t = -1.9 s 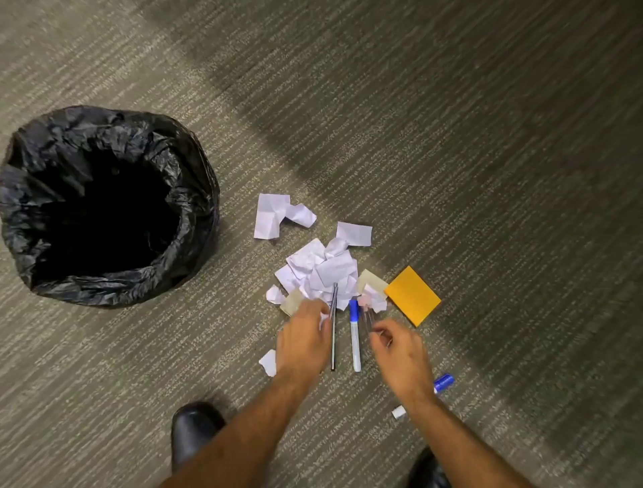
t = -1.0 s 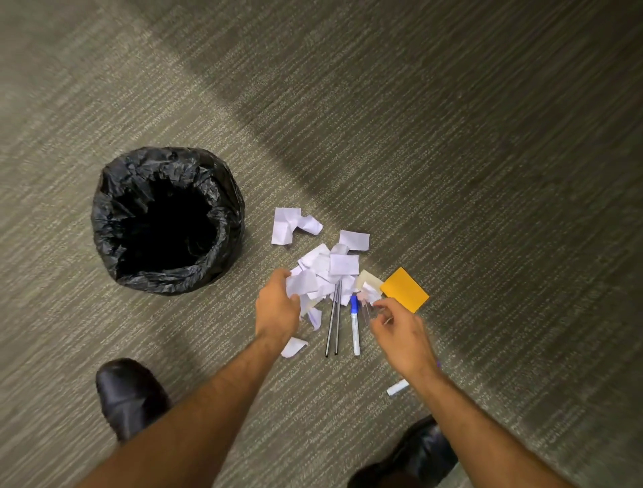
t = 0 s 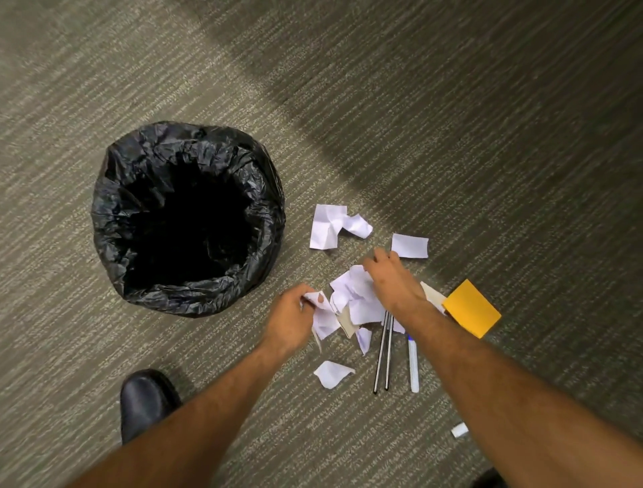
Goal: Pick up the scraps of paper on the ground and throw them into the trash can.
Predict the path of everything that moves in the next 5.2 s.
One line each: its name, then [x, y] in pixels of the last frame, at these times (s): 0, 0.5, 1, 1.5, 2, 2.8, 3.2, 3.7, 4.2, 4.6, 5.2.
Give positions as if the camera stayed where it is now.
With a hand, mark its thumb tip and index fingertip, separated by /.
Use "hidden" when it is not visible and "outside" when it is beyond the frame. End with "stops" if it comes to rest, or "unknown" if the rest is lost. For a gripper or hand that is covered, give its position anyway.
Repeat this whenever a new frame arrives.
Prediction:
bunch of paper scraps: [320, 312] [347, 299] [345, 316] [313, 315] [308, 299] [191, 240] [227, 238] stops
bunch of white paper scraps: [366, 282] [418, 279] [392, 285] [353, 292] [380, 270] [229, 226] [240, 225] stops
folded white paper scraps: [332, 225] [332, 225] [332, 225] [332, 225] [332, 225] [332, 225] [332, 225] [336, 218] [329, 224] [356, 224] [353, 246]
rectangular white paper scrap: [410, 246] [410, 246] [410, 246] [410, 246] [410, 246] [410, 246] [410, 246] [410, 246] [425, 251] [452, 294] [446, 297]
left hand: [311, 303]/[322, 303] [342, 313]/[344, 310] [337, 323]/[337, 324] [307, 318]/[306, 317] [301, 309]/[296, 311] [153, 244]/[154, 222] [247, 237]/[257, 232] [350, 237]/[332, 207] [332, 236]/[327, 210] [355, 232]/[355, 220] [356, 250]/[351, 241]
right hand: [388, 278]/[367, 259] [410, 281]/[416, 265] [384, 292]/[388, 268] [369, 308]/[360, 275] [372, 259]/[378, 255] [208, 214]/[224, 183] [374, 261]/[369, 250] [415, 271]/[421, 237] [430, 263]/[428, 254] [433, 299]/[446, 283] [450, 300]/[448, 300]

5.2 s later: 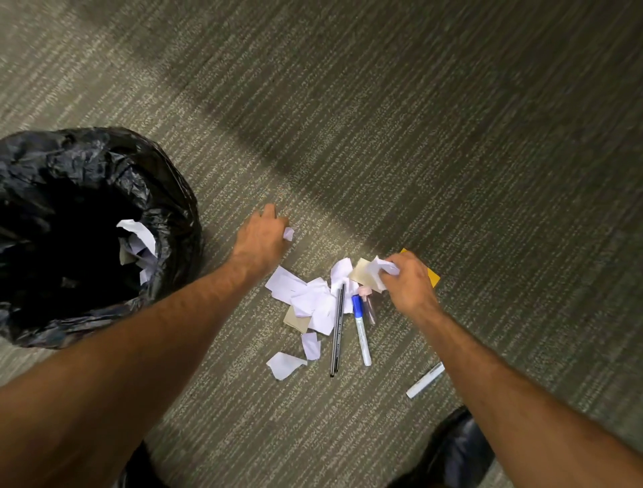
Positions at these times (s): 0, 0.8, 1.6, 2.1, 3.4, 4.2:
folded white paper scraps: [287, 233] [299, 293] [275, 296] [288, 300] [304, 321] [301, 320]
rectangular white paper scrap: [383, 269] [381, 275] [308, 311] [345, 290] [358, 281] [329, 354]
left hand: [286, 238]/[281, 230] [297, 302]/[301, 279] [250, 320]/[268, 281] [250, 313]/[288, 267] [283, 323]/[280, 308] [285, 329]/[277, 316]
right hand: [386, 272]/[385, 272] [377, 284]/[385, 276] [325, 312]/[308, 284] [344, 301]/[343, 282] [347, 288]/[355, 264] [328, 369]/[322, 344]

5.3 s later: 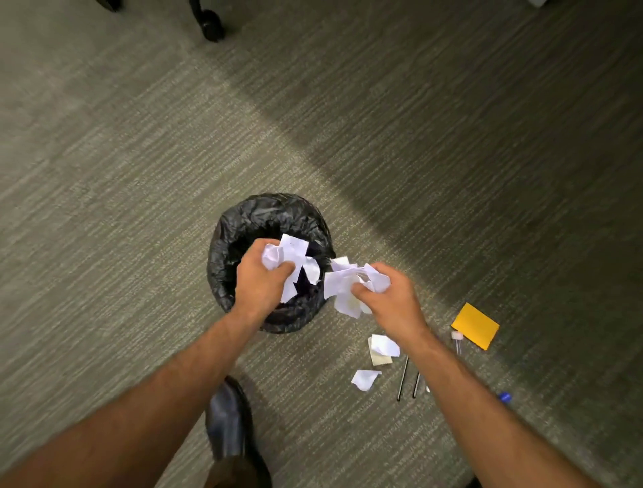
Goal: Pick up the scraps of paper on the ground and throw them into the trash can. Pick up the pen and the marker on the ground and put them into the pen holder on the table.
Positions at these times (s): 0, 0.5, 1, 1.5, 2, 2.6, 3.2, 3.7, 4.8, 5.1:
blue-capped white marker: [504, 397] [504, 397] [504, 397] [504, 397] [504, 397] [504, 397] [504, 397] [504, 397] [482, 384] [447, 360]
folded white paper scraps: [290, 263] [256, 263] [280, 271] stops
rectangular white paper scrap: [353, 285] [298, 274] [281, 272] [281, 272] [281, 272] [281, 272] [281, 272] [281, 272] hidden hidden
small curled white paper scrap: [365, 379] [365, 379] [365, 379] [365, 379] [369, 379] [348, 325] [264, 271] hidden hidden hidden
white and beige paper scraps: [383, 348] [383, 348] [383, 348] [383, 348] [377, 352] [384, 328] [297, 276] hidden hidden hidden
left hand: [291, 264]/[281, 250] [263, 258]/[240, 247] [303, 279]/[308, 272] [369, 371]/[361, 348] [355, 383]/[363, 362] [347, 331]/[345, 325] [261, 277]/[259, 270] [345, 295]/[348, 291] [427, 357]/[429, 354] [418, 340]/[423, 339]
right hand: [354, 287]/[360, 286] [278, 273]/[289, 258] [354, 262]/[359, 251] [402, 347]/[402, 328] [381, 350]/[382, 323] [386, 330]/[389, 331] [293, 285]/[305, 271] [394, 332]/[393, 321] [465, 377]/[468, 373] [427, 363]/[438, 363]

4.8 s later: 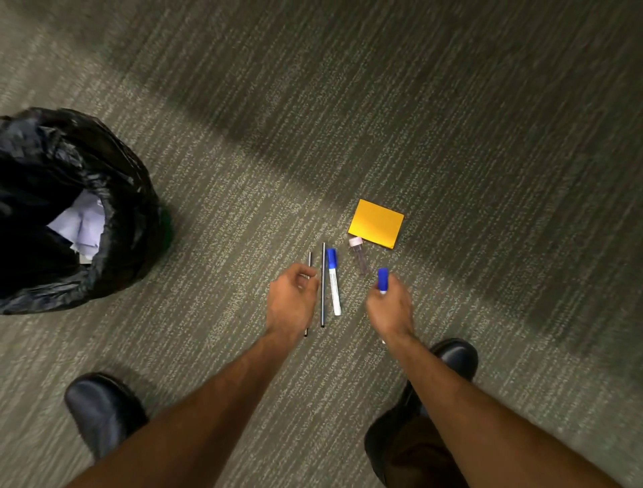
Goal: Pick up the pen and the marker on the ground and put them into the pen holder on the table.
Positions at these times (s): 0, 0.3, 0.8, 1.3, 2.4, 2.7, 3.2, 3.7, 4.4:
blue-capped white marker: [334, 282] [332, 269] [399, 276] [402, 285] hidden hidden hidden hidden hidden
blue-capped white marker: [383, 290] [341, 275] [406, 286] [410, 292] hidden hidden hidden hidden hidden
thin black pen: [323, 285] [323, 285] [322, 300] [307, 294] hidden hidden hidden hidden hidden
left hand: [313, 278]/[316, 274] [297, 261]/[300, 258] [333, 249]/[327, 241] [309, 274]/[311, 266] unknown
right hand: [371, 287]/[376, 282] [327, 285]/[343, 281] [393, 296]/[394, 294] [395, 299]/[398, 300] unknown

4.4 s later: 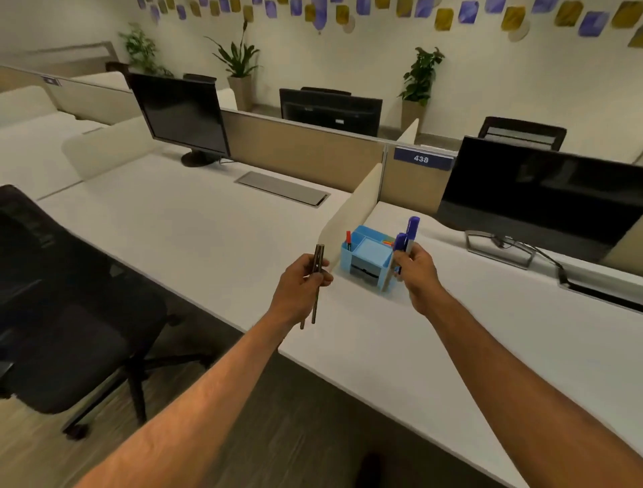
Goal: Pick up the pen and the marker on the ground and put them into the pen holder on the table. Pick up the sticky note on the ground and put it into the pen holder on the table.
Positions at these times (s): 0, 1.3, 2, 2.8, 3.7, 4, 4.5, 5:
blue-capped white marker: [410, 239] [359, 220] [357, 228] [354, 237] stops
blue-capped white marker: [399, 252] [347, 237] stops
thin black pen: [318, 283] [326, 242] [347, 239] [393, 235] [400, 250] stops
thin black pen: [311, 284] [321, 242] [346, 232] [403, 252] stops
left hand: [318, 272]/[328, 265] [324, 241]/[332, 234] [348, 232]/[356, 224] [394, 229]/[396, 222] [393, 240]/[390, 230] [390, 238]/[386, 225] [377, 343]/[370, 315] outside
right hand: [397, 251]/[394, 242] [354, 219]/[353, 221] [357, 221]/[354, 219] [412, 239]/[411, 238] [425, 237]/[424, 233] [410, 237]/[415, 226] [415, 335]/[422, 309] outside

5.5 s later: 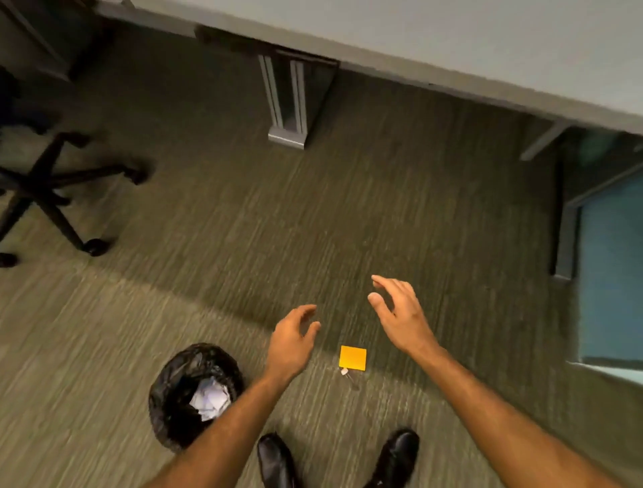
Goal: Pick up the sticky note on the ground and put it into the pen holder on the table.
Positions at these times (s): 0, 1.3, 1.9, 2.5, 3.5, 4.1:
orange sticky note pad: [353, 358] [355, 371] [348, 324] outside outside outside
small clear bottle with pink cap: [349, 377] [337, 361] [315, 301] outside outside outside
left hand: [317, 326]/[315, 312] [340, 364]/[337, 357] [325, 302]/[324, 294] outside outside outside
right hand: [372, 295]/[373, 279] [365, 367]/[363, 365] [356, 315]/[352, 313] outside outside outside

